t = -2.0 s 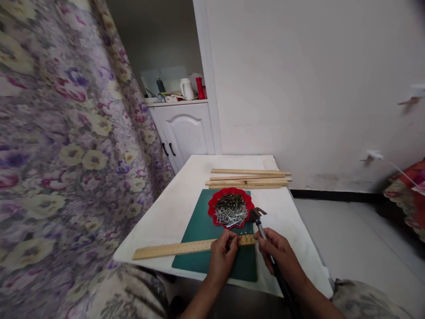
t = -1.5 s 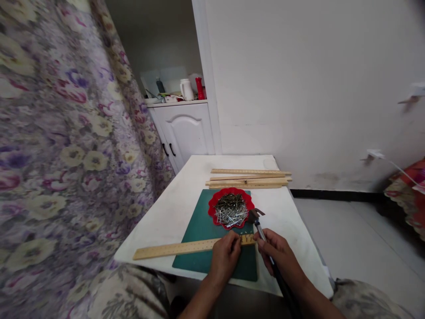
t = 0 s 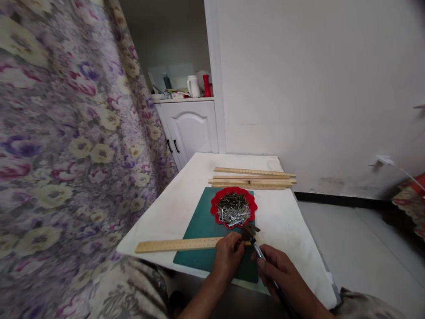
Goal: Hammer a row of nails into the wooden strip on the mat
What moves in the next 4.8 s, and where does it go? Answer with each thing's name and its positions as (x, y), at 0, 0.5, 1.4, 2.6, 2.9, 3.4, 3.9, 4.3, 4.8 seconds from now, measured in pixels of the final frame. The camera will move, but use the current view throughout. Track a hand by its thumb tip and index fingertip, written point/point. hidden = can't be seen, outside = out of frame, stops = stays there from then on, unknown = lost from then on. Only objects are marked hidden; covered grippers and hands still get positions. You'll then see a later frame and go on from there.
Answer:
claw hammer: (262, 255) (269, 249) (270, 252) (273, 261) (265, 258) (261, 259) (263, 257) (279, 260) (277, 257)
left hand: (238, 244)/(244, 247) (240, 242)/(244, 246) (245, 241)/(249, 243) (247, 238)/(250, 239) (246, 238)/(251, 241) (245, 240)/(250, 243) (246, 239)/(250, 242) (238, 236)/(242, 239) (228, 213)/(229, 216)
right hand: (256, 257)/(256, 266) (264, 250)/(262, 254) (267, 252)/(263, 258) (269, 260)/(264, 263) (260, 256)/(258, 260) (257, 255)/(254, 260) (259, 255)/(255, 259) (275, 259)/(270, 261) (275, 257)/(268, 263)

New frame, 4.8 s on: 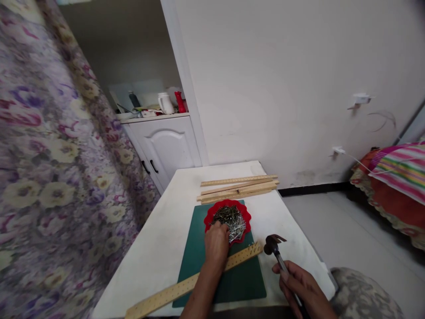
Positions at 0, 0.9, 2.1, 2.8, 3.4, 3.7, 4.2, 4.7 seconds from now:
claw hammer: (283, 266) (270, 265) (282, 280) (269, 270) (260, 268) (260, 267) (259, 267) (270, 266)
small metal nail: hidden (257, 279) (246, 247) (247, 247) (245, 248) (244, 248) (244, 248) hidden
left hand: (226, 231)/(228, 233) (251, 280)/(252, 288) (244, 247)/(249, 250) (245, 248)/(249, 251) (243, 250)/(246, 258) (243, 250)/(245, 260) (243, 251)/(246, 260) (244, 250)/(248, 253)
right hand: (281, 267)/(276, 274) (257, 270)/(261, 264) (272, 280)/(271, 279) (265, 267)/(261, 274) (253, 262)/(252, 271) (253, 261)/(251, 267) (253, 262)/(252, 269) (264, 261)/(260, 265)

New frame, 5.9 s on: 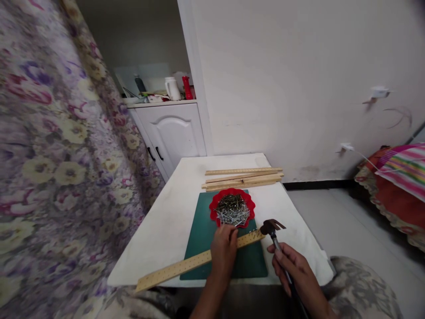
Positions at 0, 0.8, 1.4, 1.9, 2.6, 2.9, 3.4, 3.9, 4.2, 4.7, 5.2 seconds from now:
claw hammer: (280, 252) (282, 252) (283, 252) (283, 254) (286, 255) (285, 255) (274, 256) (267, 255) (268, 255) (275, 255) (278, 256)
small metal nail: hidden hidden (263, 259) (266, 263) (251, 234) (251, 234) (252, 234) (249, 235) (249, 234) hidden hidden
left hand: (236, 231)/(239, 233) (230, 223)/(232, 226) (257, 261)/(256, 266) (263, 258)/(262, 257) (249, 235)/(251, 240) (248, 235)/(251, 241) (250, 236)/(253, 241) (247, 238)/(251, 243) (247, 239)/(251, 243) (243, 235)/(246, 239) (236, 221)/(235, 222)
right hand: (276, 249)/(271, 253) (278, 249)/(274, 253) (271, 250)/(272, 248) (271, 254)/(271, 251) (276, 252)/(275, 251) (275, 253)/(274, 252) (271, 253)/(266, 259) (262, 251)/(261, 261) (262, 252)/(260, 260) (271, 255)/(266, 258) (275, 257)/(270, 261)

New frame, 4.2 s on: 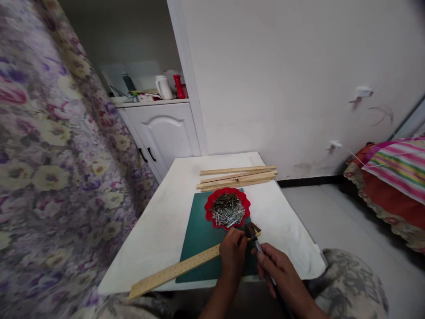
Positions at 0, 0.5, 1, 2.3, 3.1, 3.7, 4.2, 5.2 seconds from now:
claw hammer: (262, 253) (269, 253) (273, 254) (275, 257) (273, 256) (258, 250) (255, 248) (264, 251)
left hand: (242, 238)/(246, 243) (238, 235)/(241, 238) (231, 221)/(230, 222) (239, 233)/(241, 236) stops
right hand: (257, 250)/(255, 259) (266, 253)/(261, 256) (270, 255)/(265, 259) (271, 255)/(268, 262) (269, 254)/(265, 260) (254, 248)/(254, 256) (249, 245)/(251, 255) (260, 250)/(259, 256)

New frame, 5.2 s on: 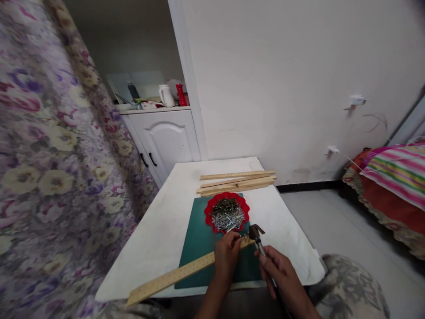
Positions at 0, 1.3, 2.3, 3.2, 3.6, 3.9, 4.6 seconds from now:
claw hammer: (264, 254) (256, 255) (271, 257) (268, 258) (271, 251) (269, 256) (274, 259)
small metal nail: hidden hidden hidden (225, 228) (252, 260) (258, 271) (241, 239)
left hand: (241, 239)/(243, 240) (239, 239)/(243, 241) (215, 228)/(216, 229) (225, 228)/(224, 233) (253, 260)/(250, 260) (262, 277)/(259, 282) (240, 242)/(241, 244)
right hand: (259, 253)/(258, 259) (251, 253)/(250, 260) (267, 258)/(263, 260) (262, 260)/(260, 259) (258, 255)/(260, 245) (256, 263)/(260, 253) (265, 261)/(264, 257)

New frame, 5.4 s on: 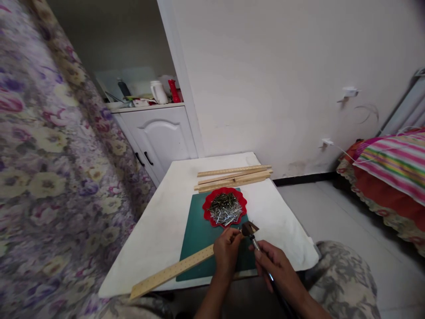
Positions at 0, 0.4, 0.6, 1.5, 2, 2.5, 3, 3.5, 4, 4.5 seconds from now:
claw hammer: (260, 252) (255, 252) (254, 252) (255, 253) (257, 252) (270, 248) (271, 247) (274, 246) (269, 248) (269, 250)
left hand: (240, 235)/(241, 237) (238, 237)/(242, 238) (238, 236)/(241, 238) (238, 238)/(241, 239) (237, 238)/(241, 240) (226, 250)/(228, 241) (223, 215)/(227, 214) (222, 215)/(225, 218) (244, 259)/(243, 263) (255, 258)/(253, 259)
right hand: (255, 249)/(251, 253) (250, 250)/(248, 257) (249, 250)/(249, 258) (250, 251)/(247, 254) (251, 251)/(248, 254) (265, 247)/(261, 249) (268, 246)/(262, 247) (270, 245)/(264, 246) (262, 252)/(260, 248) (260, 256)/(261, 250)

